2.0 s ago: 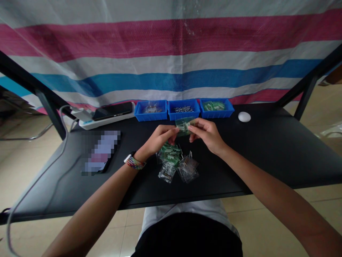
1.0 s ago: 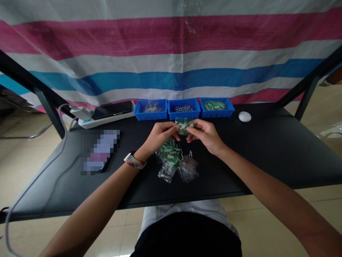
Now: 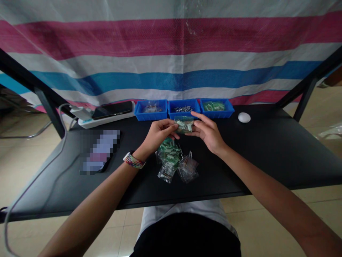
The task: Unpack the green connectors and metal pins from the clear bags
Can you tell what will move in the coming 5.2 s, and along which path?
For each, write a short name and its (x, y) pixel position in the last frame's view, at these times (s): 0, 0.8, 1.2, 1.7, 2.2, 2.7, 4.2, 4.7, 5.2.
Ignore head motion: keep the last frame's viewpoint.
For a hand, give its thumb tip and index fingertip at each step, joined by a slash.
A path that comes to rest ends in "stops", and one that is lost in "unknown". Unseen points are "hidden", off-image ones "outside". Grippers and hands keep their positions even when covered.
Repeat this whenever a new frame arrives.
clear bag of green connectors: (184, 126) (210, 106) (209, 106) (209, 106) (209, 106) hidden hidden hidden hidden
clear bag of metal pins: hidden (187, 162) (187, 162) (187, 162) (188, 158) (184, 135) (182, 132) stops
left hand: (181, 126)/(179, 128) (178, 126)/(178, 126) (178, 126)/(178, 128) (190, 157)/(194, 153) (189, 163)/(189, 157) (188, 138)/(183, 131) (185, 132)/(180, 137) (181, 125)/(176, 142) (184, 130)/(183, 137)
right hand: (193, 123)/(189, 114) (213, 111)/(212, 107) (209, 113)/(209, 108) (208, 114)/(209, 110) (208, 114)/(209, 109) (194, 123)/(192, 126) (182, 135)/(183, 134) (184, 131)/(186, 131) (187, 131)/(183, 130)

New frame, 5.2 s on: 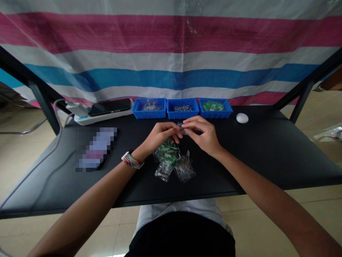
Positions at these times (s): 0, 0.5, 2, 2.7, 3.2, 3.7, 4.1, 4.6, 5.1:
clear bag of metal pins: (182, 129) (181, 128) (181, 125) (183, 127) (182, 127) (152, 106) (150, 107) (150, 107) hidden
clear bag of metal pins: hidden hidden hidden hidden (184, 167) (184, 167) (183, 160) (183, 142) (180, 130)
left hand: (182, 129)/(181, 136) (183, 128)/(178, 133) (175, 121)/(173, 137) (179, 128)/(178, 129) (180, 128)/(181, 121) (152, 110)/(147, 106) (149, 112)/(147, 107) (173, 123)/(174, 131) (184, 135)/(177, 137)
right hand: (185, 130)/(182, 129) (186, 126)/(184, 125) (185, 128)/(186, 129) (190, 124)/(184, 125) (185, 127)/(188, 117) (183, 160)/(182, 154) (183, 162)/(181, 157) (182, 139)/(187, 136) (184, 129)/(186, 127)

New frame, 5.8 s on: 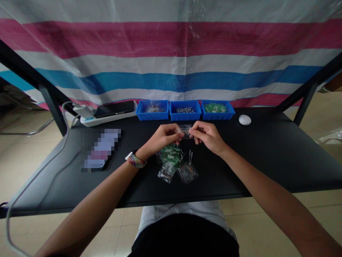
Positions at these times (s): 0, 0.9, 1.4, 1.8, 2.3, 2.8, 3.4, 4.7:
left hand: (187, 135)/(181, 139) (188, 139)/(183, 140) (188, 140)/(182, 141) (189, 141)/(182, 140) (188, 137)/(183, 138) (186, 138)/(181, 141) (184, 128)/(182, 140) (180, 124)/(178, 142)
right hand: (188, 131)/(194, 136) (188, 131)/(192, 137) (186, 132)/(190, 136) (186, 132)/(189, 135) (186, 131)/(190, 135) (184, 134)/(185, 132) (189, 132)/(187, 134) (188, 131)/(191, 130)

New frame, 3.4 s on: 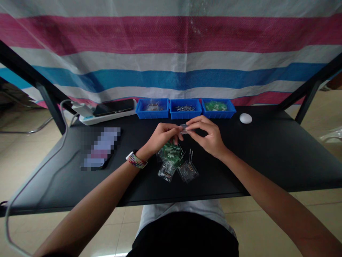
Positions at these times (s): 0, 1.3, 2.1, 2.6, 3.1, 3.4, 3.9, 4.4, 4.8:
clear bag of metal pins: (183, 128) (187, 130) (186, 126) (187, 128) (186, 129) (185, 128) (179, 119) (156, 105) (155, 106)
left hand: (184, 127)/(182, 139) (180, 123)/(178, 141) (186, 130)/(184, 133) (187, 130)/(182, 136) (187, 132)/(183, 130) (186, 131)/(182, 129) (178, 122)/(173, 121) (150, 108)/(152, 107) (158, 115)/(159, 114)
right hand: (189, 131)/(187, 132) (188, 130)/(191, 129) (190, 128)/(190, 119) (186, 132)/(188, 126) (185, 132)/(189, 127) (187, 130)/(191, 132) (189, 128)/(189, 126) (181, 148)/(177, 147) (178, 149)/(172, 150)

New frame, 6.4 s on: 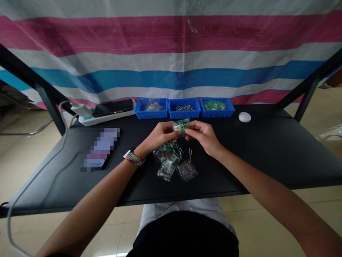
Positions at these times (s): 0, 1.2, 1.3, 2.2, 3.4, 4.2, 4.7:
clear bag of green connectors: (182, 128) (182, 128) (183, 126) (182, 130) (213, 105) stops
left hand: (184, 134)/(179, 135) (178, 123)/(180, 133) (179, 126)/(180, 132) (177, 121)/(179, 134) (174, 119)/(177, 123) (172, 140)/(174, 139) (170, 138)/(172, 139)
right hand: (183, 130)/(185, 129) (189, 129)/(182, 129) (191, 126)/(185, 121) (190, 129)/(183, 130) (225, 105)/(222, 100) (217, 109)/(212, 107) (202, 118)/(197, 120)

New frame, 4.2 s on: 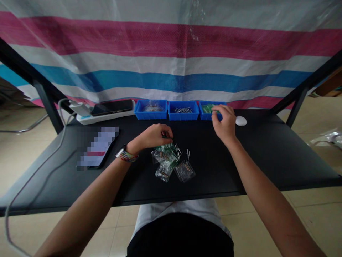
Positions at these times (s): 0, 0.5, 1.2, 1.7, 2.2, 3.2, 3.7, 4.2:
clear bag of green connectors: (166, 148) (166, 146) (174, 128) (183, 126) (184, 127) (185, 125) (184, 127) (181, 128)
left hand: (171, 141)/(172, 140) (169, 139)/(171, 140) (171, 119)/(167, 121) (174, 119)/(172, 126) (183, 130)/(180, 131) (184, 135)/(180, 129) (184, 136)/(179, 136) (181, 136)/(180, 137)
right hand: (215, 113)/(210, 111) (200, 121)/(195, 122) (188, 127)/(187, 124) (184, 129)/(186, 128) (190, 128)/(183, 126) (181, 135)/(183, 126) (181, 137)/(182, 127) (180, 137)/(182, 133)

